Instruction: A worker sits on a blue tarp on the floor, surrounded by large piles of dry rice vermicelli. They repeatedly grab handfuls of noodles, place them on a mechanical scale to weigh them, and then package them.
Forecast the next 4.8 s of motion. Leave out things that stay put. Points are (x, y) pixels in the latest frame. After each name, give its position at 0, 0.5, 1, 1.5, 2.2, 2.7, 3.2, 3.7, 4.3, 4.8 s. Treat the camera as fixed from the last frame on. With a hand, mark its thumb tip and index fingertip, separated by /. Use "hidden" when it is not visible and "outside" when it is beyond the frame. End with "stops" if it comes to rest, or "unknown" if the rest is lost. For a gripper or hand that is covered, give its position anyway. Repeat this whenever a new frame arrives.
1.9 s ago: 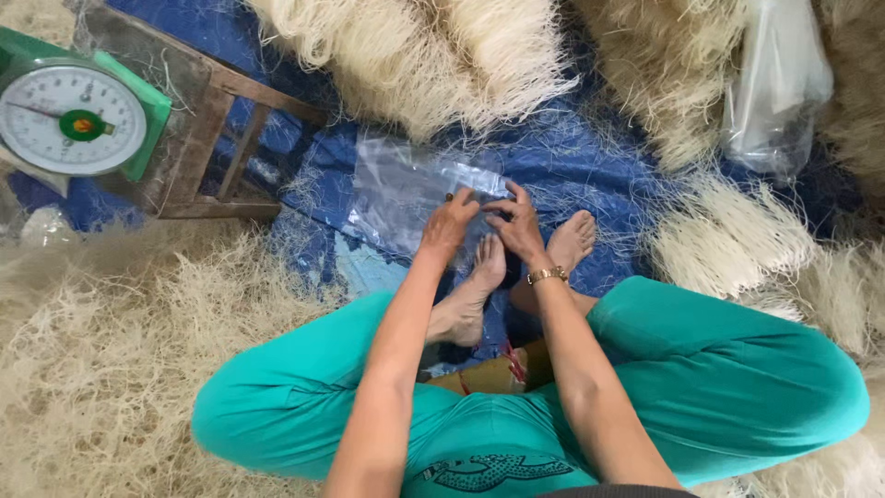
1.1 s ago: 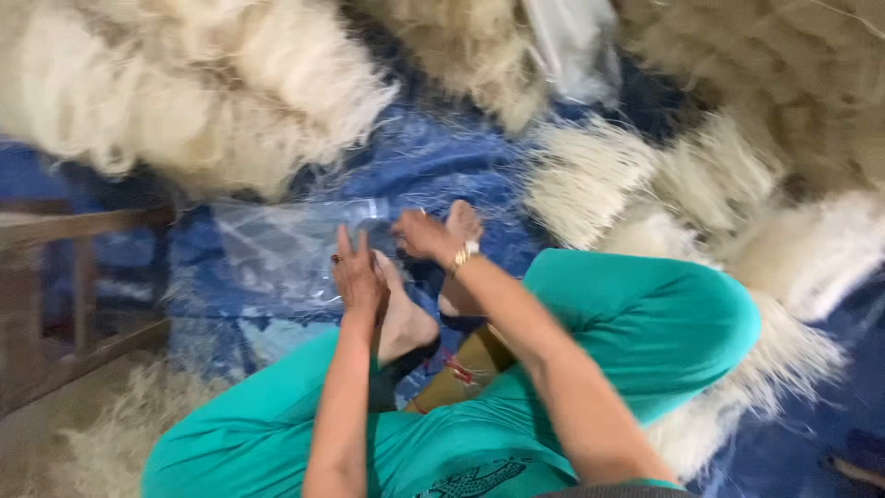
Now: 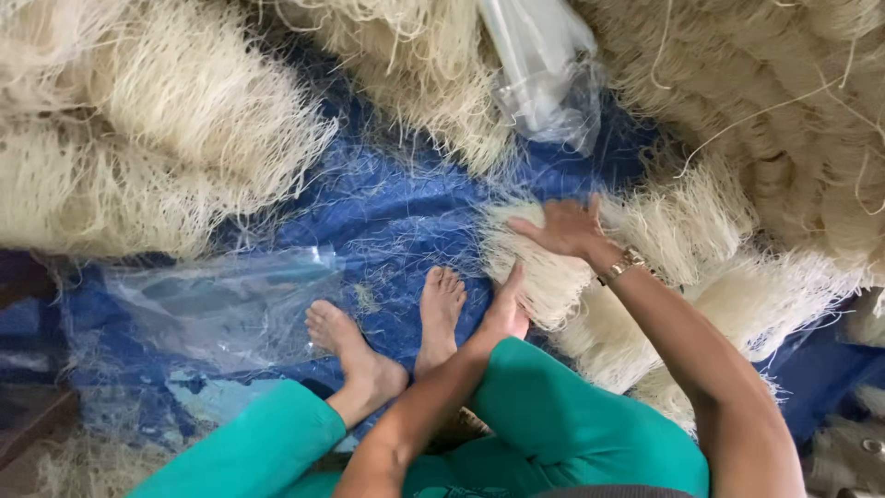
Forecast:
clear plastic bag: (221, 307) (221, 307) (221, 307) (221, 307) (221, 307) (226, 304) (246, 293) (213, 301) (215, 306) (220, 305)
bundle of dry rice vermicelli: (536, 260) (515, 262) (384, 361) (346, 381) (348, 351) (347, 353) (350, 351) (323, 337) (344, 313) (316, 331)
left hand: (530, 258)/(521, 255) (529, 257)/(509, 244) (452, 325)/(408, 289) (398, 399)/(351, 343) (332, 286)/(330, 282) (362, 297)/(363, 291) (340, 293)/(332, 293) (309, 290)/(317, 269) (311, 287)/(311, 273) (312, 337)/(309, 330)
right hand: (506, 224)/(548, 219) (505, 234)/(519, 204) (416, 368)/(388, 272) (356, 392)/(358, 304) (394, 390)/(366, 315) (395, 380)/(366, 318) (395, 384)/(368, 319) (370, 349)/(324, 299) (331, 306)/(329, 283) (285, 310)/(314, 294)

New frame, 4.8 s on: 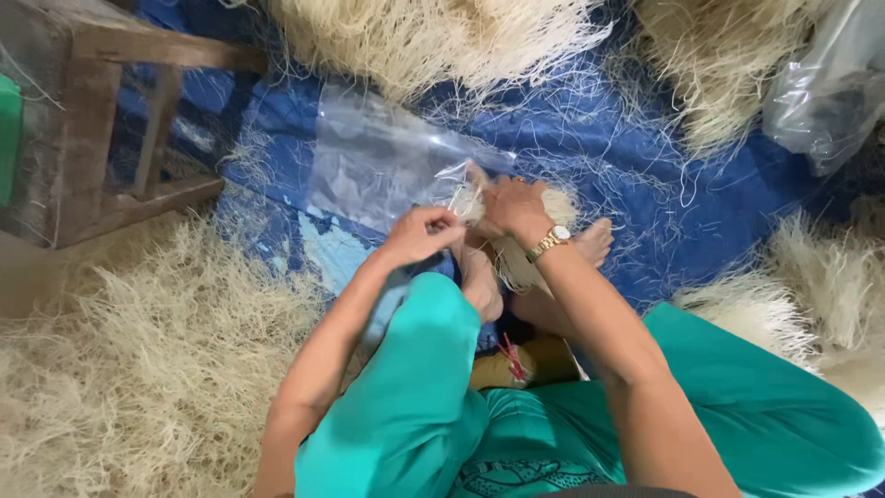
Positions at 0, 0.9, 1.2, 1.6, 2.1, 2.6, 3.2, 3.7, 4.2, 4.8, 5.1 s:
bundle of dry rice vermicelli: (512, 224) (507, 224) (514, 223) (502, 232) (488, 237) (488, 239) (486, 231) (486, 225) (475, 217) (481, 210) (469, 197)
left hand: (462, 235)/(459, 229) (510, 253)/(484, 225) (530, 259)/(490, 224) (506, 268)/(474, 249) (468, 237)/(464, 242) (467, 202)/(457, 195) (509, 203)/(512, 202) (493, 262)/(462, 242) (472, 243)/(463, 244) (467, 254)/(457, 233) (455, 241)/(450, 225)
right hand: (464, 197)/(485, 197) (476, 231)/(490, 202) (514, 212)/(540, 165) (498, 229)/(531, 211) (477, 264)/(511, 192) (487, 266)/(496, 208) (498, 221)/(494, 158) (487, 213)/(507, 173) (487, 247)/(488, 186) (508, 213)/(528, 189) (498, 219)/(527, 171)

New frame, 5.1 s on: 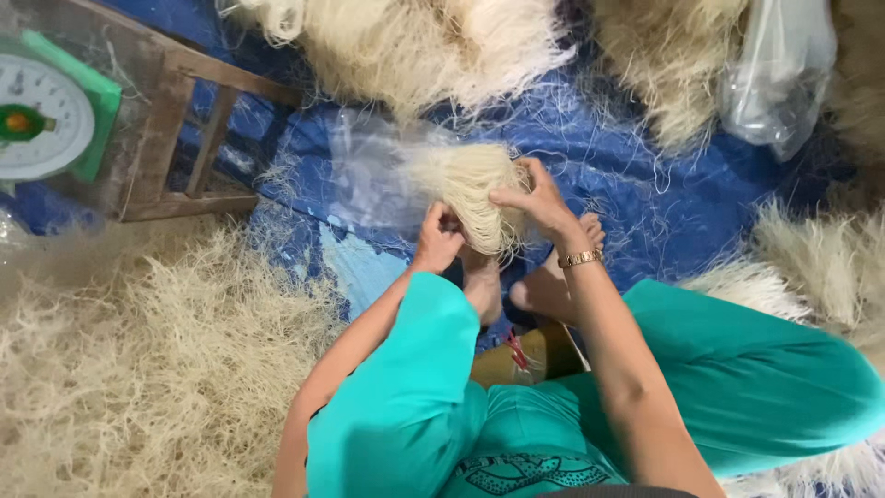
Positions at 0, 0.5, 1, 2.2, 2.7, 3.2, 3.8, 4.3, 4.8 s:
clear plastic bag: (412, 173) (398, 179) (397, 185) (386, 207) (394, 186) (399, 168) (407, 174) (404, 174) (403, 180)
bundle of dry rice vermicelli: (467, 187) (443, 207) (456, 207) (444, 210) (444, 214) (432, 200) (450, 199) (441, 184) (443, 183)
left hand: (458, 232)/(453, 218) (466, 260)/(455, 247) (465, 235)/(435, 189) (430, 187)/(433, 189) (465, 199)/(472, 195) (462, 210)/(469, 205) (431, 232)/(415, 212) (422, 216)/(417, 213) (443, 249)/(438, 246)
right hand: (492, 196)/(516, 159) (464, 242)/(456, 226) (492, 184)/(521, 150) (460, 246)/(447, 211) (461, 242)/(456, 211) (458, 212)/(462, 186) (470, 174)/(479, 178) (420, 226)/(434, 202) (440, 209)/(444, 197)

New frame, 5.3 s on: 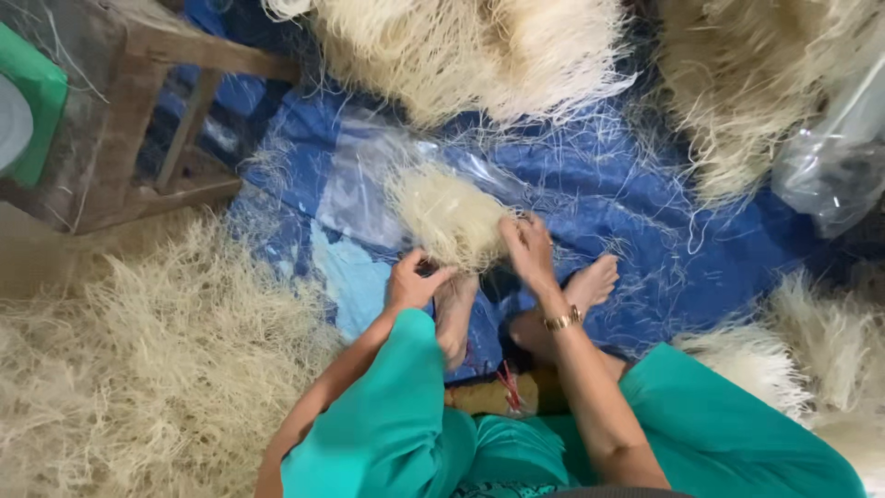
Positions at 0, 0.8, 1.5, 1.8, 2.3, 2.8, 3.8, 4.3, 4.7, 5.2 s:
clear plastic bag: (419, 191) (411, 197) (406, 196) (404, 202) (403, 185) (419, 173) (473, 219) (518, 204) (524, 200) (542, 197)
bundle of dry rice vermicelli: (449, 214) (453, 230) (434, 227) (431, 230) (425, 214) (442, 198) (481, 244) (515, 239) (521, 224) (532, 212)
left hand: (455, 271)/(435, 262) (442, 223)/(431, 226) (471, 214)/(474, 213) (474, 217)/(480, 216) (471, 221)/(477, 228) (492, 244)/(462, 200) (437, 220)/(431, 181) (551, 361)/(567, 281) (555, 274)/(570, 263) (531, 274)/(543, 257)
right hand: (501, 219)/(507, 235) (461, 263)/(487, 192) (454, 265)/(444, 252) (459, 253)/(457, 225) (477, 217)/(475, 198) (493, 191)/(498, 183) (536, 189)/(533, 195) (566, 235)/(567, 238) (569, 244)/(571, 236) (554, 256)/(559, 234)

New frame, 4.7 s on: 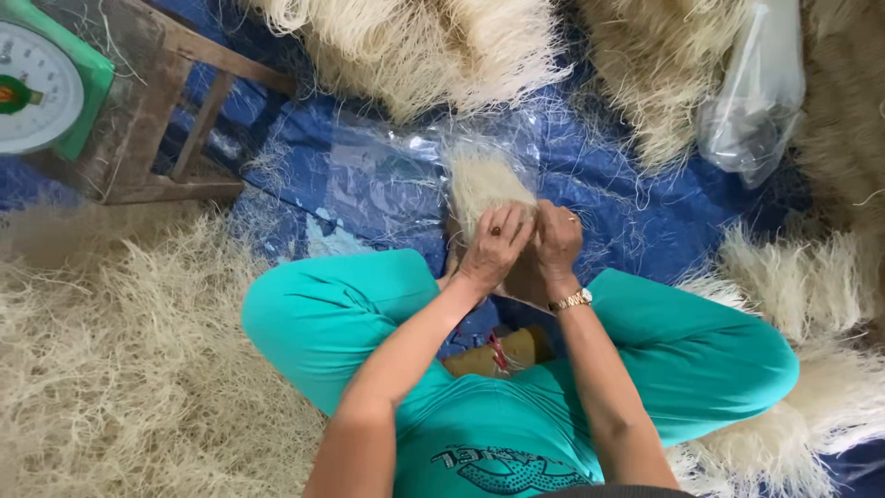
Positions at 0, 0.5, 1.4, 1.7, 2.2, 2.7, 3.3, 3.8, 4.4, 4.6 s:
clear plastic bag: (491, 177) (504, 166) (504, 188) (510, 201) (522, 178) (538, 192) (501, 189) (469, 180) (464, 173) (479, 169)
bundle of dry rice vermicelli: (491, 198) (497, 180) (501, 193) (507, 202) (522, 181) (538, 196) (505, 192) (472, 182) (469, 174) (482, 170)
left hand: (522, 234)/(533, 221) (501, 229)/(508, 212) (529, 211)/(535, 187) (508, 221)/(507, 199) (531, 169)/(524, 163) (594, 154)/(568, 171) (501, 200)/(493, 204) (465, 202)/(458, 201) (463, 189)/(471, 171) (455, 171)/(456, 158)
right hand: (534, 216)/(535, 208) (521, 222)/(522, 199) (551, 199)/(545, 193) (524, 215)/(520, 213) (554, 187)/(558, 213) (539, 185)/(570, 139) (502, 193)/(534, 169) (469, 196)/(495, 171) (466, 187)/(510, 170) (472, 196)/(516, 180)

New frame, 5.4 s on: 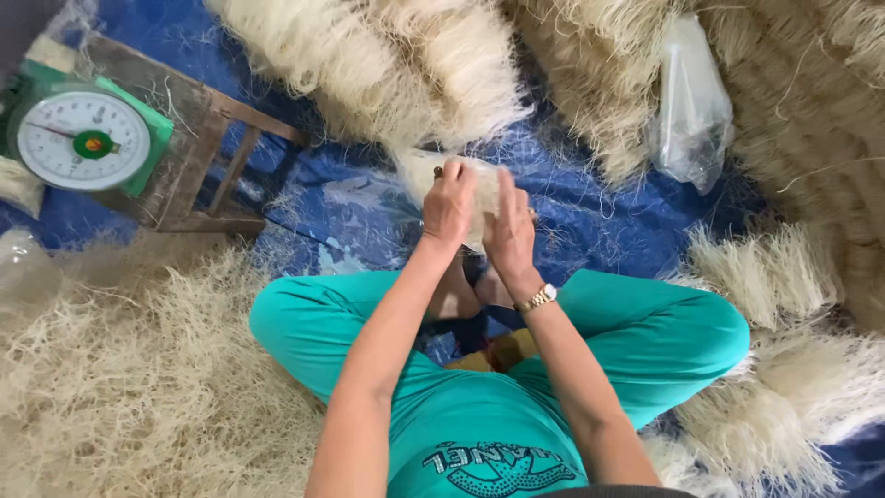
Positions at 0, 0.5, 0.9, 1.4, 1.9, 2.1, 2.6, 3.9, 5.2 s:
clear plastic bag: (454, 191) (469, 190) (477, 190) (478, 197) (479, 210) (480, 198) (462, 222) (495, 210) (502, 246)
bundle of dry rice vermicelli: (456, 192) (468, 190) (474, 192) (476, 197) (476, 211) (476, 197) (457, 232) (490, 201) (493, 246)
left hand: (466, 178)/(468, 179) (412, 181)/(419, 177) (423, 183)/(429, 173) (423, 192)/(440, 182) (426, 198)/(442, 193) (417, 189)/(439, 169) (422, 192)/(436, 181) (559, 269)/(552, 231) (567, 280)/(581, 273)
right hand: (490, 214)/(505, 172) (516, 177)/(539, 200) (534, 187)/(558, 212) (542, 196)/(561, 233) (534, 199)/(546, 214) (546, 213)/(563, 244) (527, 207)/(543, 225) (519, 221)/(534, 204) (532, 250)/(522, 217)

